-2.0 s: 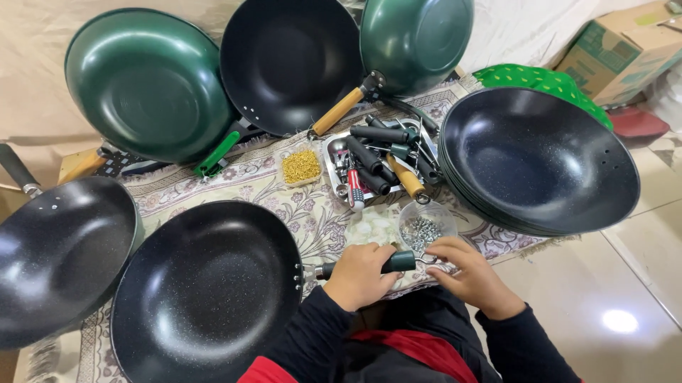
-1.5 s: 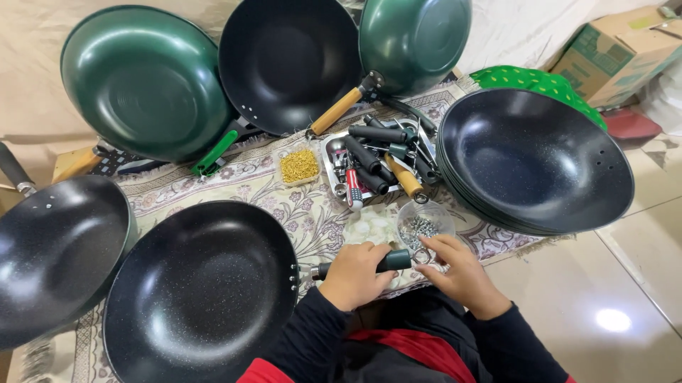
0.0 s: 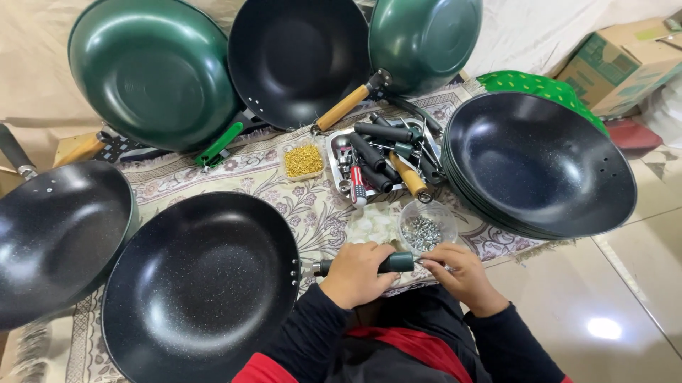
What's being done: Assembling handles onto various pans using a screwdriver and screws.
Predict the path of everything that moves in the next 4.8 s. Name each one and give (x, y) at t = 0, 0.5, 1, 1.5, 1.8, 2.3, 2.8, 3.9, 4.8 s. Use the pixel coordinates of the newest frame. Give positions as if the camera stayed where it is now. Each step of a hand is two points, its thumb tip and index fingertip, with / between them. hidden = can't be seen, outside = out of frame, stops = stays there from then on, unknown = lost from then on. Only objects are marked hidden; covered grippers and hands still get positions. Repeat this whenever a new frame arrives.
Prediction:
metal hanging-ring screw: (421, 260) (421, 262) (421, 262) (420, 261) (420, 263) (420, 264) (421, 262) (420, 251) (411, 238)
left hand: (396, 277)/(394, 251) (396, 277)/(394, 251) (397, 278)/(393, 252) (396, 279)/(393, 253) (396, 278)/(391, 260) (396, 279)/(392, 259) (397, 276)/(392, 257) (397, 268)/(389, 249) (390, 255)/(379, 244)
right hand: (422, 264)/(422, 254) (421, 268)/(422, 256) (422, 258)/(422, 248) (423, 251)/(424, 264) (423, 277)/(424, 255) (420, 268)/(420, 259) (421, 275)/(421, 253) (423, 258)/(422, 243) (413, 236)/(412, 235)

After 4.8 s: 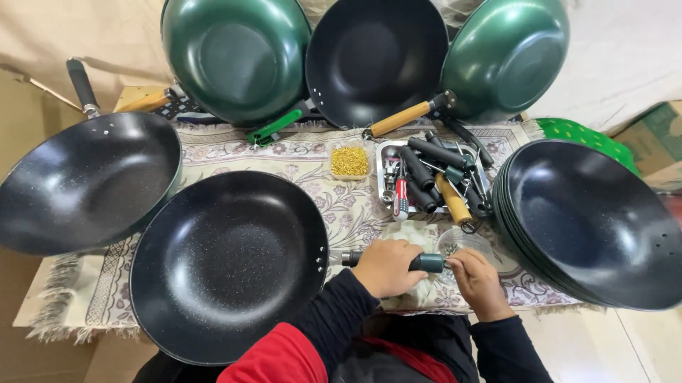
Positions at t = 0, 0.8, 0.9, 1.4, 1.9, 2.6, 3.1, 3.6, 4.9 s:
metal hanging-ring screw: (449, 263) (448, 266) (448, 267) (448, 268) (447, 275) (447, 277) (446, 280) (445, 280) (444, 286)
left hand: (425, 275)/(415, 261) (424, 277)/(415, 261) (424, 278)/(414, 261) (424, 278)/(413, 263) (423, 285)/(417, 266) (422, 286)/(418, 267) (421, 290)/(418, 268) (420, 289)/(415, 268) (421, 296)/(410, 278)
right hand: (452, 262)/(449, 261) (445, 275)/(446, 257) (446, 271)/(444, 262) (445, 280)/(449, 260) (447, 278)/(444, 270) (447, 287)/(447, 269) (442, 292)/(450, 270) (445, 288)/(445, 270) (446, 278)/(444, 296)

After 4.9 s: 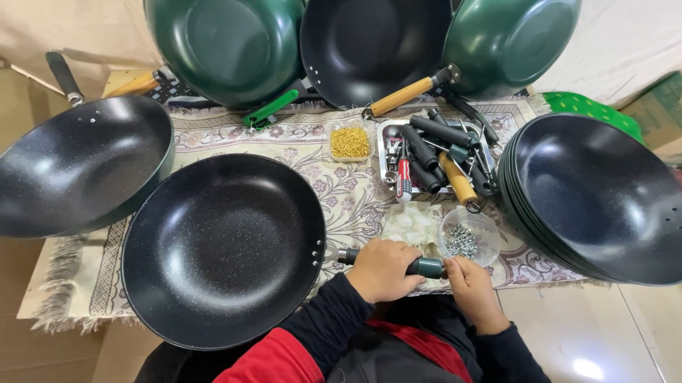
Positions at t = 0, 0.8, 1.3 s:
left hand: (424, 281)/(413, 263) (397, 276)/(388, 260) (385, 283)/(381, 254)

